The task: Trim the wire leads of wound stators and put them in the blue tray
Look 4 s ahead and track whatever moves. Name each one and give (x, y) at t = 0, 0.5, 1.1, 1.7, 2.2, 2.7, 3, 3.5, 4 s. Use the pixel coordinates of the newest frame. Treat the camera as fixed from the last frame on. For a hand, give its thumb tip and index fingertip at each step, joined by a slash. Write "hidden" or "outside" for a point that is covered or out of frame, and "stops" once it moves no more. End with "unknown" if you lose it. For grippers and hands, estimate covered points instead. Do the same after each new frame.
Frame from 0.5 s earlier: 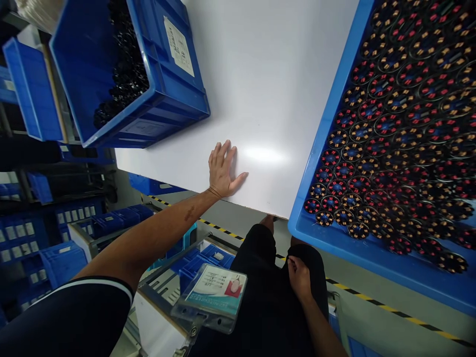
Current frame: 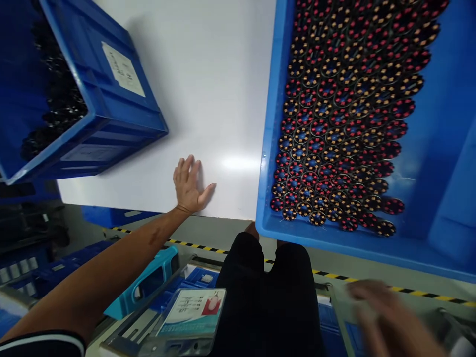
wound stator with red terminals: (393, 206) (393, 206) (415, 207) (400, 209) (383, 211) stops
wound stator with red terminals: (277, 204) (277, 204) (277, 204) (277, 204) (279, 204) (281, 203) (275, 213) (288, 211) (277, 217)
right hand: (326, 310)/(319, 291) (400, 213)/(411, 194) (408, 209)/(417, 196) unknown

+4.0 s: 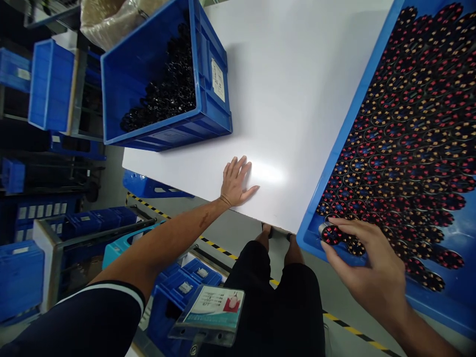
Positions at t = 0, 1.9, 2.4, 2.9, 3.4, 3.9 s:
left hand: (257, 187)/(251, 162) (37, 288)/(44, 285) unknown

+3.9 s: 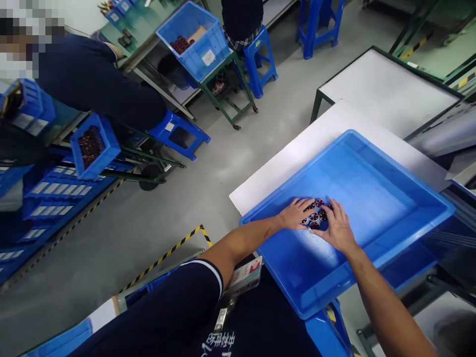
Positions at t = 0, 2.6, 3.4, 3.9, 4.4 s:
large bunch of wound stators: (311, 215) (184, 262) (167, 233) (119, 179) (111, 125)
small bunch of wound stators: (322, 213) (307, 211) hidden hidden (186, 77)
left hand: (307, 228)/(315, 210) (179, 245)/(188, 254) (152, 220)/(162, 230) (95, 158)/(110, 174) (88, 105)/(111, 122)
right hand: (312, 224)/(320, 206) (298, 218)/(303, 210) unknown

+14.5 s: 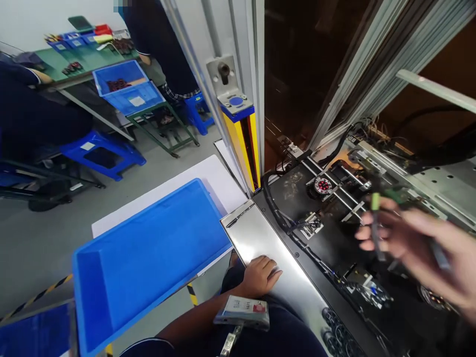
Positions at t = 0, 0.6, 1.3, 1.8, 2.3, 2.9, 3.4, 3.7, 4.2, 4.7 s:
green and black wire cutters: (376, 220) (296, 267) (278, 284) (284, 197) (288, 197) (292, 195) (288, 205) (341, 249) (340, 244) (349, 249)
left hand: (279, 270)/(276, 269) (270, 259)/(291, 261) (282, 306)/(287, 271) (283, 274)/(281, 272) (281, 271)/(282, 267) (282, 271)/(281, 267) (285, 273)/(280, 266) stops
right hand: (366, 218)/(348, 213) (303, 279)/(281, 272) (263, 324)/(275, 275) (289, 186)/(282, 189) (302, 184)/(295, 185) (304, 184)/(296, 184) (295, 195)/(289, 200) (349, 246)/(339, 244) (355, 239)/(343, 236) (360, 241)/(348, 245)

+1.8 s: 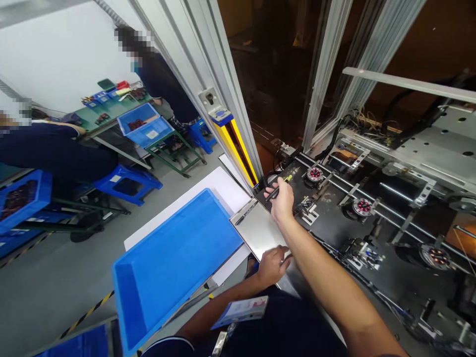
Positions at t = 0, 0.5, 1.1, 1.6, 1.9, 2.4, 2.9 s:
green and black wire cutters: (279, 186) (285, 187) (288, 185) (281, 190) (332, 221) (339, 223) (344, 222)
right hand: (280, 176)/(276, 180) (293, 174)/(288, 176) (295, 173)/(290, 176) (283, 179)/(280, 185) (333, 213)/(329, 216) (347, 213)/(338, 213) (347, 211)/(339, 217)

